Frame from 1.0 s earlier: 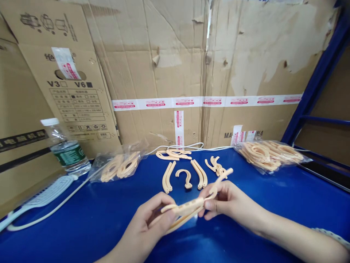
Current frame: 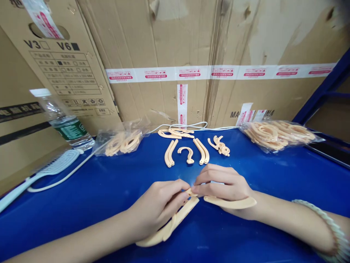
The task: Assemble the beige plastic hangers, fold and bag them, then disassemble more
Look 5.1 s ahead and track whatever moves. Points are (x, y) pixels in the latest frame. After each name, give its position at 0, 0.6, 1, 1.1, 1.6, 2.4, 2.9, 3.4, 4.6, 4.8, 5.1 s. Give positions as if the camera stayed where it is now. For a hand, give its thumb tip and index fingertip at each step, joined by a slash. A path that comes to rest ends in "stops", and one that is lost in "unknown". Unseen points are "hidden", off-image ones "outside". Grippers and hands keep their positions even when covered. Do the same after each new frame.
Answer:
beige folding hanger: (178, 217) (177, 231) (163, 200) (159, 188) (163, 184) (172, 186) (179, 184) (182, 188) (173, 178) stops
beige hanger end piece: (230, 203) (237, 248) (228, 167) (221, 155) (222, 137) hidden hidden hidden hidden hidden hidden
beige hanger arm: hidden hidden hidden hidden hidden hidden hidden (216, 162) (208, 147) stops
left hand: (188, 194)/(191, 204) (187, 206)/(184, 219) (179, 169)/(184, 178) (176, 164)/(180, 169) (170, 166)/(169, 156) (175, 170)/(177, 157) (179, 170)/(183, 172) (178, 169)/(183, 185) (173, 161)/(178, 173) (172, 161)/(178, 174) (171, 160)/(176, 175)
right hand: (204, 198)/(192, 195) (205, 222)/(196, 237) (212, 162)/(198, 162) (209, 160)/(200, 162) (229, 140)/(221, 137) (197, 207)/(185, 206) (196, 201)/(191, 204) (200, 188)/(202, 198) (215, 158)/(211, 163) (215, 158)/(209, 161) (217, 157)/(206, 156)

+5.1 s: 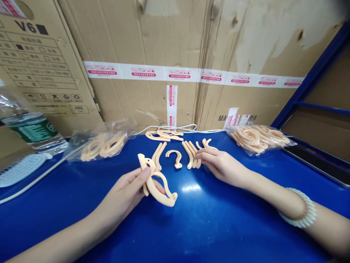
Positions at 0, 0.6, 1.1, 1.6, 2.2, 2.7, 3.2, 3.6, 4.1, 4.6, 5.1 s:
beige folding hanger: (156, 186) (161, 190) (155, 180) (162, 185) (165, 189) (173, 198) (155, 212) (143, 212) (145, 209) (154, 201) (162, 207)
beige hanger end piece: hidden hidden hidden hidden (195, 201) (198, 213) (185, 211) (193, 188) (209, 142) (207, 146) hidden
left hand: (156, 167)/(161, 183) (166, 185)/(163, 178) (158, 180)/(162, 169) (160, 187)/(168, 180) (161, 192)/(170, 179) (167, 200)/(166, 193) (167, 197)/(160, 208) (164, 181)/(162, 193) (157, 172)/(153, 178) (155, 170)/(150, 175) (162, 183)/(155, 181)
right hand: (204, 161)/(193, 160) (189, 208)/(169, 205) (191, 202)/(171, 199) (191, 199)/(175, 179) (183, 191)/(186, 204) (180, 202)/(185, 218) (188, 214)/(190, 227) (189, 192)/(187, 198) (218, 142)/(214, 146) (217, 148)/(205, 149) (182, 226)/(174, 211)

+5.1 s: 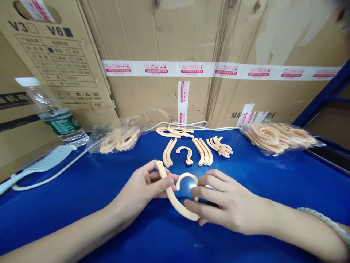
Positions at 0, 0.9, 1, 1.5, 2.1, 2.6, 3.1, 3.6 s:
beige folding hanger: (176, 199) (183, 209) (183, 209) (185, 212) (185, 213) (152, 179) (154, 147) (163, 152)
beige hanger hook: hidden hidden hidden hidden hidden (206, 208) (204, 191) (199, 174)
left hand: (177, 177)/(169, 175) (188, 208)/(187, 215) (188, 208)/(187, 215) (187, 215)/(182, 225) (186, 213)/(183, 224) (185, 213)/(184, 222) (155, 164)/(167, 167) (160, 163)/(168, 166)
right hand: (197, 219)/(187, 205) (196, 224)/(197, 208) (196, 227)/(198, 210) (194, 229)/(198, 216) (194, 231)/(196, 217) (194, 222)/(197, 213) (195, 206)/(196, 202) (199, 179)/(191, 177)

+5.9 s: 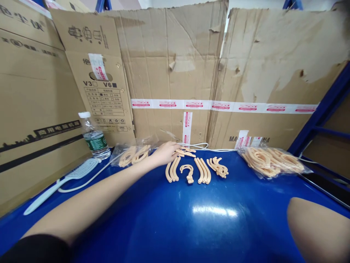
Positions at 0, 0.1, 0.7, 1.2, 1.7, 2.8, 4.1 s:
beige folding hanger: (184, 152) (184, 152) (187, 148) (189, 146) (179, 151) (184, 192) (178, 201)

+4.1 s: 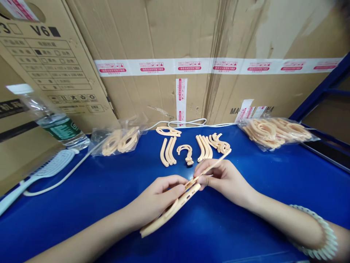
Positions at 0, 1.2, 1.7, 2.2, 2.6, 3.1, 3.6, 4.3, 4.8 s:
beige folding hanger: (178, 201) (164, 202) (177, 193) (177, 193) (178, 189) (181, 183) (174, 178) (176, 181) (175, 181)
beige hanger end piece: (214, 164) (234, 148) (230, 138) hidden hidden hidden hidden hidden hidden
beige hanger arm: hidden hidden hidden hidden hidden (204, 162) (221, 160) (195, 144) (197, 144)
left hand: (190, 185)/(193, 194) (189, 179)/(190, 186) (177, 171)/(184, 164) (178, 173)/(184, 163) (173, 157)/(187, 164) (182, 172)/(188, 175) (173, 164)/(179, 172) (178, 164)/(184, 175) (177, 163)/(183, 172)
right hand: (194, 179)/(197, 179) (218, 148)/(209, 151) (236, 140)/(228, 139) (220, 154)/(210, 145) (189, 213)/(187, 208) (196, 191)/(197, 199) (202, 191)/(203, 198) (199, 154)/(192, 155) (199, 161)/(195, 162)

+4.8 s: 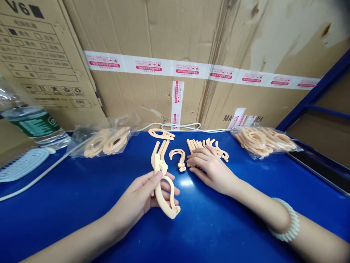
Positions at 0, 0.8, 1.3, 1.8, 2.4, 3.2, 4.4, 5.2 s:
beige folding hanger: (166, 190) (173, 189) (172, 187) (171, 178) (172, 199) (172, 202) (162, 186) (167, 192)
beige hanger end piece: hidden hidden hidden (201, 191) (203, 211) (197, 202) (217, 145) hidden
left hand: (169, 170)/(174, 179) (176, 189)/(179, 176) (170, 185)/(173, 173) (164, 183)/(171, 171) (174, 201)/(170, 198) (175, 204)/(172, 199) (159, 168)/(162, 167) (167, 173)/(166, 170)
right hand: (192, 167)/(188, 167) (189, 199)/(179, 196) (191, 201)/(179, 188) (189, 178)/(185, 177) (182, 197)/(186, 215) (188, 206)/(201, 219) (228, 146)/(213, 149) (185, 208)/(174, 194)

